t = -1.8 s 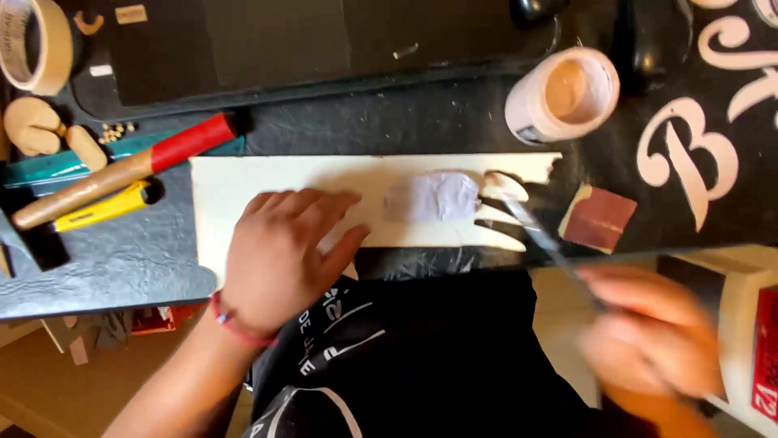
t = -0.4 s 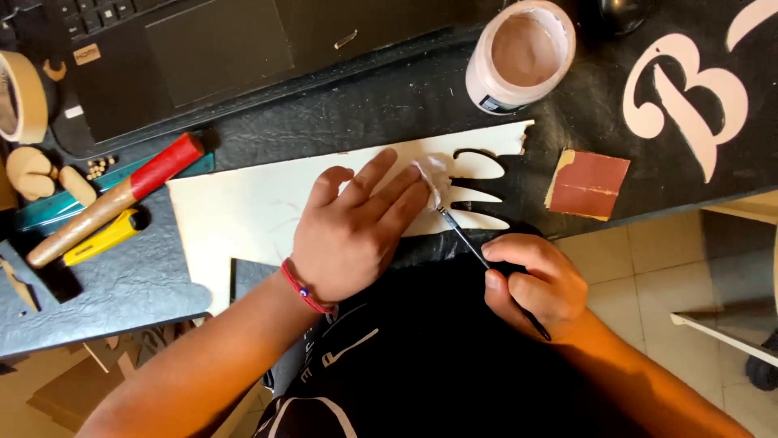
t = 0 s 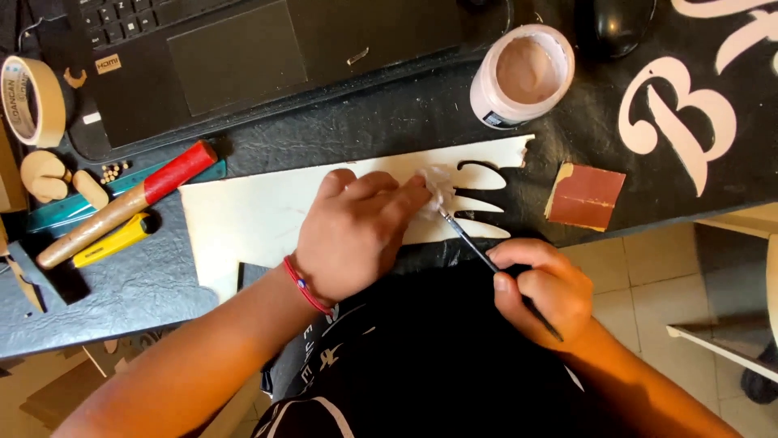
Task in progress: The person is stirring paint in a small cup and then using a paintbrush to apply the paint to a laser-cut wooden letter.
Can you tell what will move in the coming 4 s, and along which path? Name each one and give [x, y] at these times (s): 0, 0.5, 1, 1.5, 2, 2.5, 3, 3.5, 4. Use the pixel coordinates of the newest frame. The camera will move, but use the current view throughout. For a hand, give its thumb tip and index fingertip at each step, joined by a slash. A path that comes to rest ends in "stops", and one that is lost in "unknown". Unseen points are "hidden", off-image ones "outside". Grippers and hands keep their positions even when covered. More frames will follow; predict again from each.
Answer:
black-handled paintbrush: [498, 271] [511, 261] [514, 271] [639, 281] outside outside [737, 189] outside [515, 319]
crumpled white paper towel: [434, 189] [410, 201] [415, 194] [412, 156] [405, 132] stops
wooden script letter B: [678, 122] [678, 122] [678, 122] [678, 122] [678, 122] [678, 122] [680, 117] [668, 213] [367, 259]
left hand: [405, 211]/[425, 187] [369, 220]/[355, 231] [371, 215]/[350, 232] [367, 175]/[343, 201] [376, 189]/[365, 173] [615, 276]/[603, 263] [587, 329]/[571, 315] [528, 360]/[528, 297] [384, 345]/[399, 332]
right hand: [503, 280]/[513, 298] [532, 267]/[544, 298] [525, 274]/[539, 305] [685, 302]/[673, 304] outside outside [728, 189]/[739, 199] outside [487, 309]/[479, 297]

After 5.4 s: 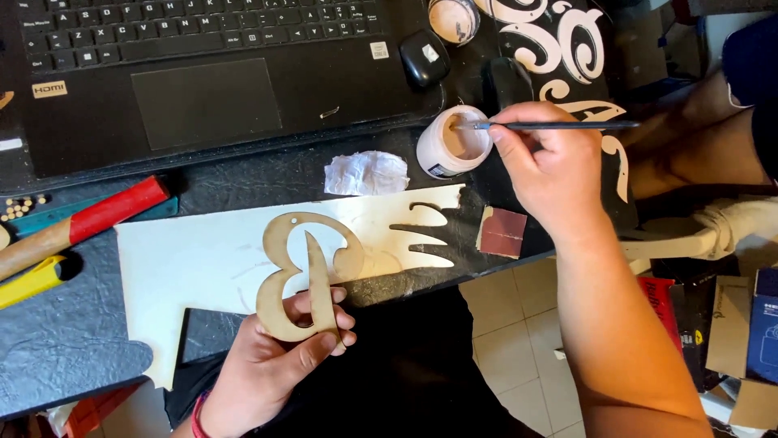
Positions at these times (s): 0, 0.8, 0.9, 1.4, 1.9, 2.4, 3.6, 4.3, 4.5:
black-handled paintbrush: [547, 125] [612, 139] [595, 139] [515, 301] [470, 287] [474, 276] [449, 259] [444, 250] [442, 257]
wooden script letter B: [310, 274] [323, 277] [321, 278] [319, 274] [311, 277] [311, 268] [304, 257] stops
left hand: [332, 339]/[343, 299] [334, 333]/[347, 317] [335, 336]/[347, 320] [337, 332]/[338, 312] [331, 316]/[322, 311] [267, 343]/[250, 312] [324, 334]/[296, 278] [325, 325]/[296, 285] [326, 323]/[296, 277]
right hand: [496, 127]/[498, 119] [590, 132]/[603, 131] [587, 132]/[602, 129] [501, 309]/[522, 293] [444, 290]/[463, 278] [444, 277]/[459, 266] [395, 256]/[406, 251] [389, 245]/[402, 243] [386, 255]/[398, 253]

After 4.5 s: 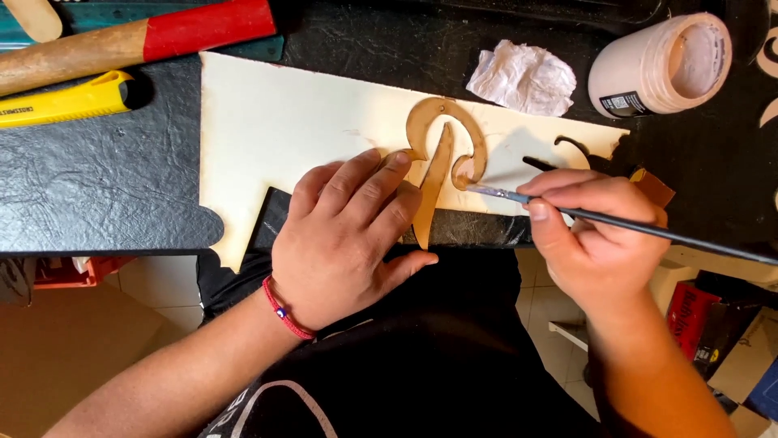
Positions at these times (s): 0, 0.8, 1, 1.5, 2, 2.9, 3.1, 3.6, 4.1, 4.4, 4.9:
right hand: [534, 197]/[549, 200] [533, 183]/[549, 185] [539, 186]/[556, 187] [541, 192]/[560, 192] [540, 188]/[557, 190] [555, 191]/[574, 192] [549, 199]/[567, 203] [541, 199]/[558, 200] [542, 203]/[561, 203] [532, 201]/[549, 203] [557, 196]/[580, 193]

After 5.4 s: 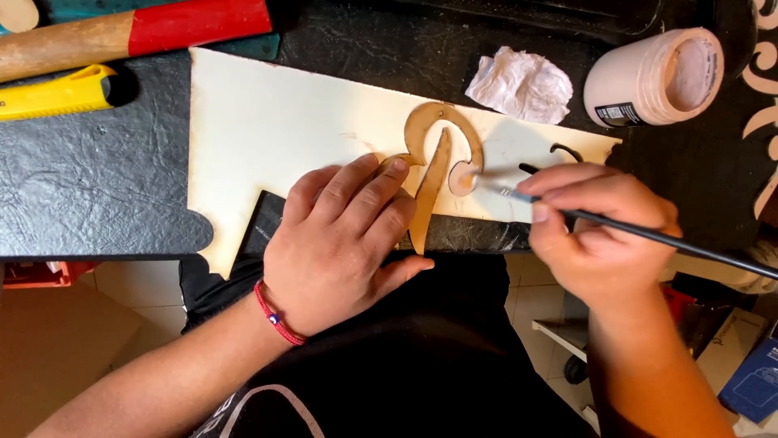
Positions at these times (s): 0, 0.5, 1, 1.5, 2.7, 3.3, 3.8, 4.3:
black-handled paintbrush: [620, 225] [618, 208] [625, 218] [649, 199] [733, 261] [721, 249] [689, 240] [673, 259]
wooden script letter B: [430, 168] [430, 170] [429, 170] [430, 171] [460, 181] [475, 177] stops
left hand: [439, 267]/[404, 198] [436, 266]/[402, 199] [437, 266]/[406, 196] [439, 266]/[404, 201] [421, 253]/[430, 189] [452, 219]/[452, 141] [451, 217]/[452, 138] [450, 215]/[450, 134]
right hand: [535, 201]/[552, 203] [541, 184]/[560, 187] [544, 191]/[559, 193] [562, 169]/[579, 175] [689, 238]/[698, 226] [622, 216]/[627, 218] [598, 200]/[610, 203] [583, 226]/[597, 225]

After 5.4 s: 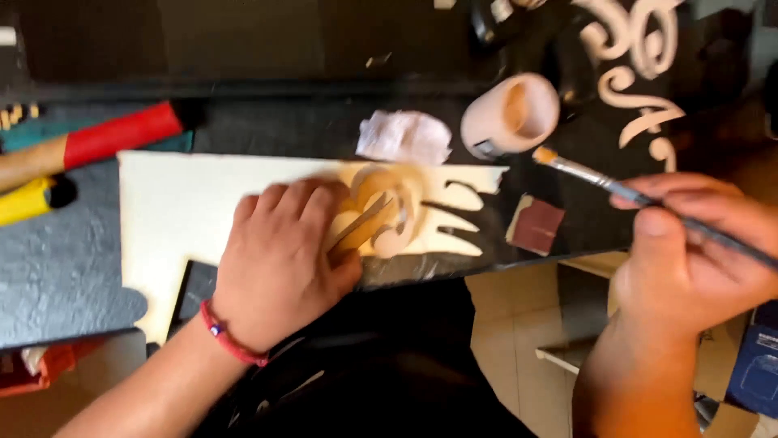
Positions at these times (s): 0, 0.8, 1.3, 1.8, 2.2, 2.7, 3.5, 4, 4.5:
black-handled paintbrush: [663, 209] [638, 113] [712, 144] [607, 260] [594, 287] [588, 301] [586, 289] [588, 305] [590, 280]
wooden script letter B: [368, 215] [340, 192] [344, 200] [359, 247] [353, 263] [349, 264] stops
left hand: [354, 258]/[342, 194] [336, 233]/[311, 171] [342, 243]/[321, 182] [348, 299]/[334, 233] [340, 320]/[327, 247] [334, 321]/[322, 247] [327, 325]/[318, 249] stops
right hand: [643, 204]/[671, 202] [579, 96]/[588, 97] [692, 122]/[695, 128] [611, 269]/[629, 242] [566, 295]/[589, 271] [576, 305]/[605, 285] [569, 292]/[604, 277] [577, 306]/[615, 294] [585, 286]/[624, 273]

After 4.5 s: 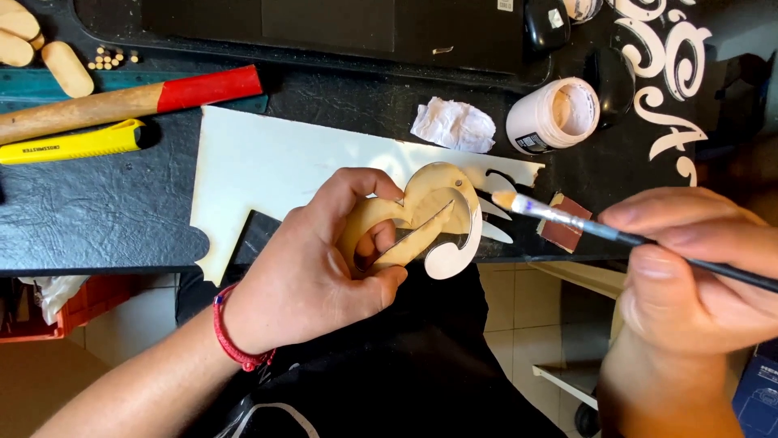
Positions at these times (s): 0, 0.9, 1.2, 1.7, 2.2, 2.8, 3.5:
black-handled paintbrush: [644, 246] [620, 272] [628, 273] [625, 279] [630, 242] [634, 262] [632, 263]
wooden script letter B: [416, 224] [415, 232] [410, 231] [413, 231] [418, 236] [418, 239] [422, 242]
left hand: [392, 277]/[396, 205] [390, 283]/[399, 213] [385, 279]/[395, 212] [386, 280]/[399, 209] [393, 287]/[408, 216] stops
right hand: [641, 249]/[675, 242] [583, 269]/[615, 257] [625, 286]/[661, 278] [602, 280]/[628, 263] [621, 241]/[655, 230] [617, 256]/[647, 246] [615, 256]/[646, 247]

